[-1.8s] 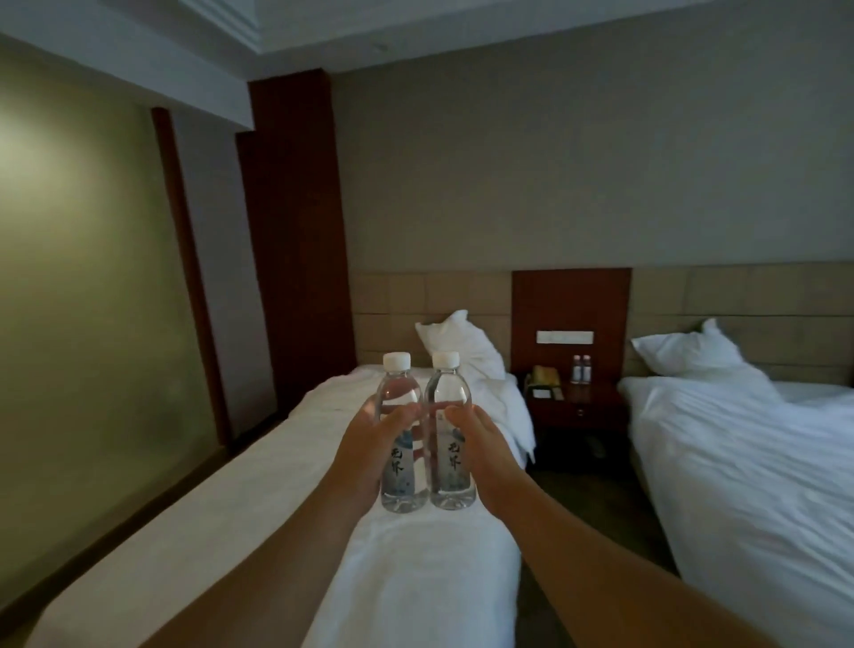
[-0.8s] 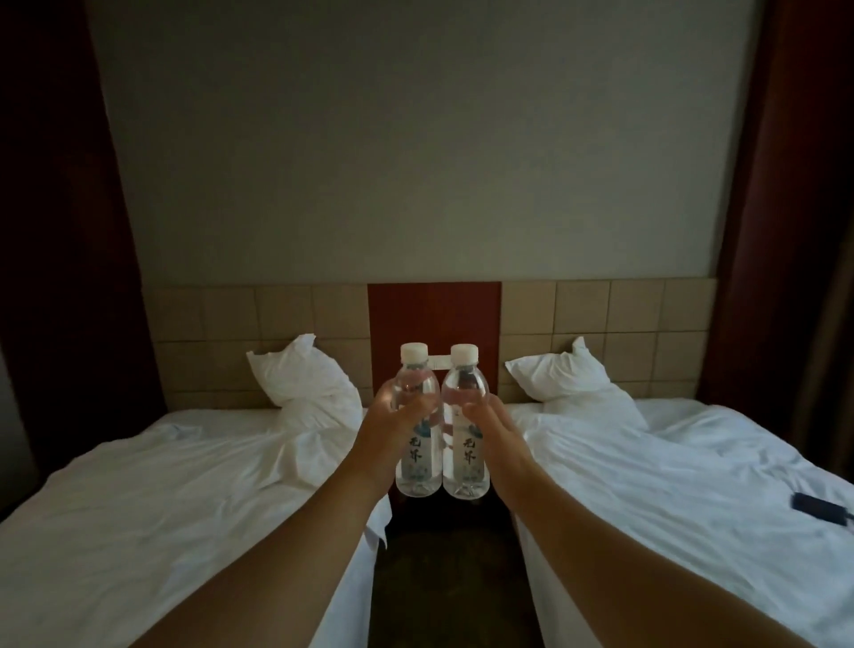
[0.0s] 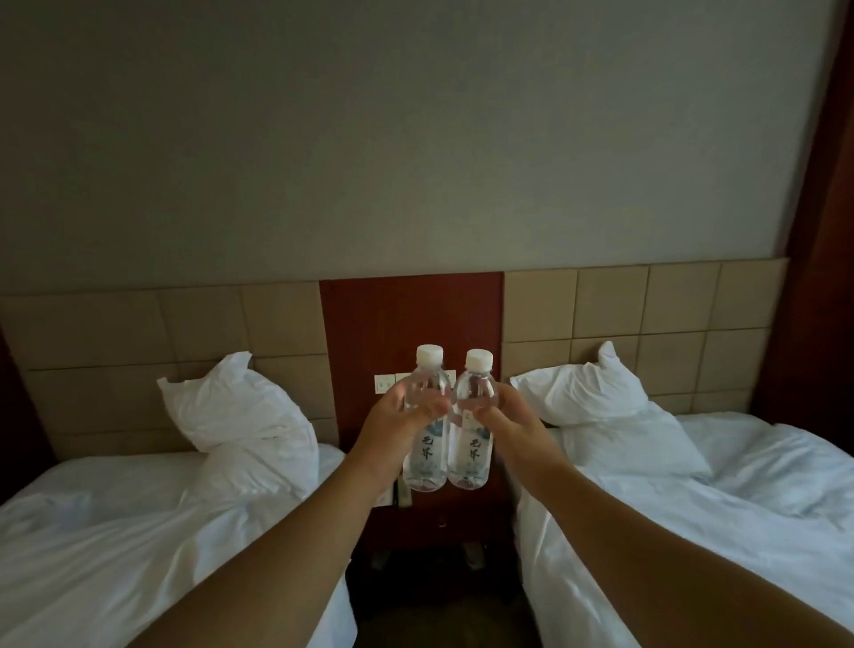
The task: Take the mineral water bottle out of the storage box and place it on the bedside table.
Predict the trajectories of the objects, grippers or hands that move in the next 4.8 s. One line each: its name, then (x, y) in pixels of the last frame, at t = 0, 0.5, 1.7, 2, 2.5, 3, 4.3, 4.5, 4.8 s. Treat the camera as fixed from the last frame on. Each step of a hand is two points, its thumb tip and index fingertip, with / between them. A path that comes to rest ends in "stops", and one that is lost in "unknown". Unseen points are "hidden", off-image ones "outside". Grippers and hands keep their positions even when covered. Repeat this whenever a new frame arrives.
clear water bottle with white cap: (427, 420) (445, 362) (438, 437) (438, 444) (436, 437) (436, 436) hidden hidden hidden
clear water bottle with white cap: (471, 421) (471, 359) (450, 426) (451, 434) (449, 430) (448, 426) (436, 407) hidden hidden
left hand: (455, 397)/(440, 371) (463, 352)/(446, 346) (445, 437)/(434, 429) (446, 445)/(434, 435) (442, 441)/(431, 429) (442, 441)/(432, 429) (393, 387)/(396, 387) (361, 350)/(365, 346) (283, 322)/(285, 319)
right hand: (474, 408)/(469, 389) (467, 359)/(468, 351) (452, 439)/(454, 426) (453, 448)/(455, 435) (450, 443)/(453, 430) (450, 442)/(452, 425) (411, 388)/(410, 391) (380, 354)/(380, 357) (303, 323)/(300, 330)

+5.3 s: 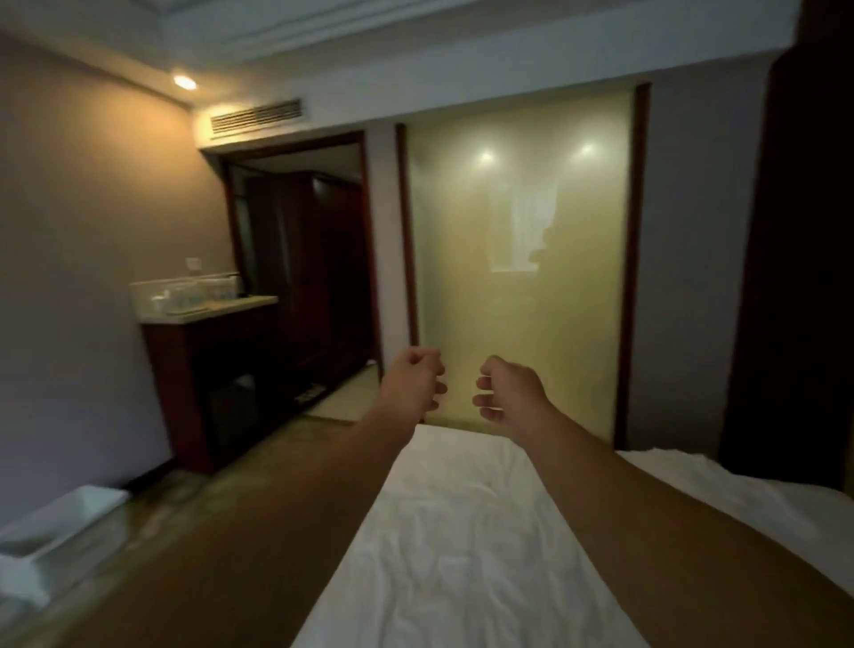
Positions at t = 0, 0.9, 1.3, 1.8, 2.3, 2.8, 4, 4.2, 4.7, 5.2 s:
clear water bottle with white cap: hidden hidden hidden hidden (59, 553) (59, 553) (61, 549) (66, 553) (54, 540) (37, 487)
clear water bottle with white cap: hidden hidden hidden hidden hidden (1, 451) (57, 591) (60, 597) (65, 561) (64, 498)
left hand: (433, 359)/(441, 359) outside outside outside outside outside (57, 558)/(71, 551) (57, 567)/(73, 554) (55, 549)/(55, 550) (41, 494)/(46, 497)
right hand: (486, 372)/(478, 378) (10, 385)/(4, 395) outside outside outside (29, 420)/(26, 420) (55, 568)/(50, 574) (65, 572)/(52, 580) (54, 548)/(55, 554) (59, 486)/(50, 495)

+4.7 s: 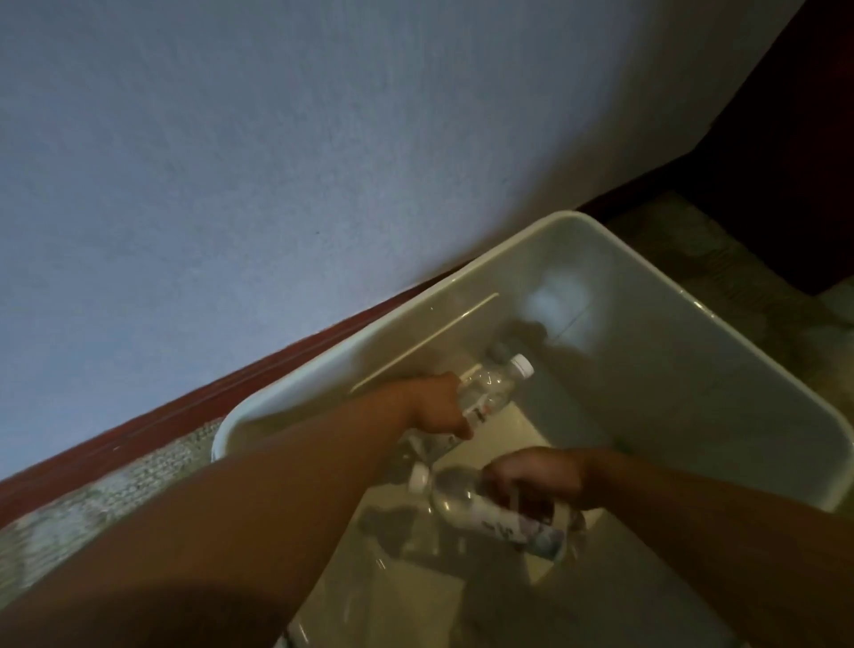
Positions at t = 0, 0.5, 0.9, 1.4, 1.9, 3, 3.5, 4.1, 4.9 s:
clear water bottle with white cap: (470, 405) (558, 255) hidden hidden hidden hidden hidden hidden hidden
clear water bottle with white cap: (499, 513) (688, 429) hidden hidden hidden hidden hidden hidden hidden
left hand: (468, 433)/(457, 402) (548, 307)/(546, 312) unknown
right hand: (489, 493)/(490, 515) (764, 376)/(662, 419) unknown

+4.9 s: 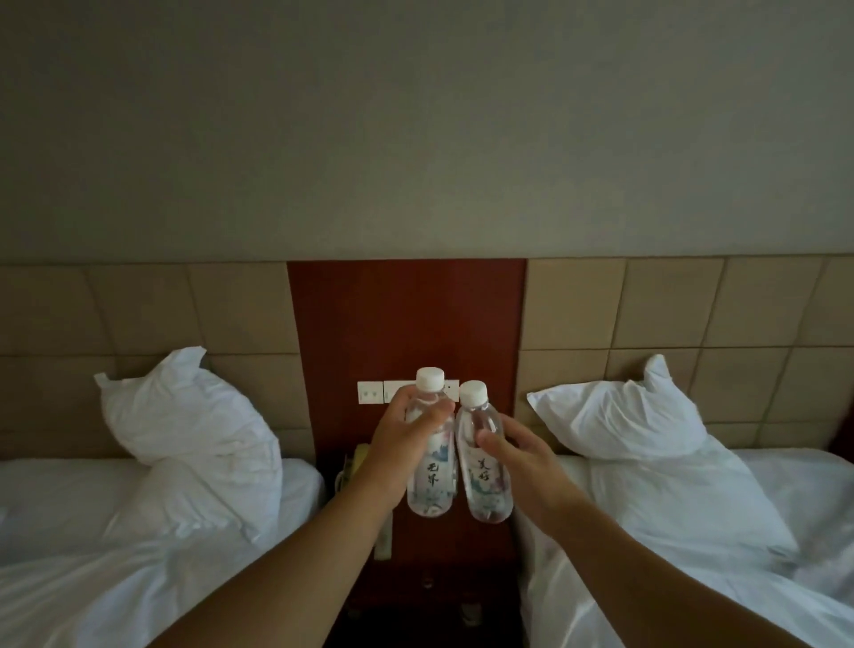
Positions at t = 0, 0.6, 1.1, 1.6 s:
clear water bottle with white cap: (431, 445) (437, 431) (431, 474) (428, 483)
clear water bottle with white cap: (483, 453) (461, 431) (451, 476) (448, 486)
left hand: (457, 399)/(446, 390) (448, 416)/(439, 407) (442, 466)/(431, 455) (437, 477)/(426, 465)
right hand: (474, 435)/(467, 415) (460, 432)/(461, 414) (448, 477)/(454, 465) (446, 490)/(452, 476)

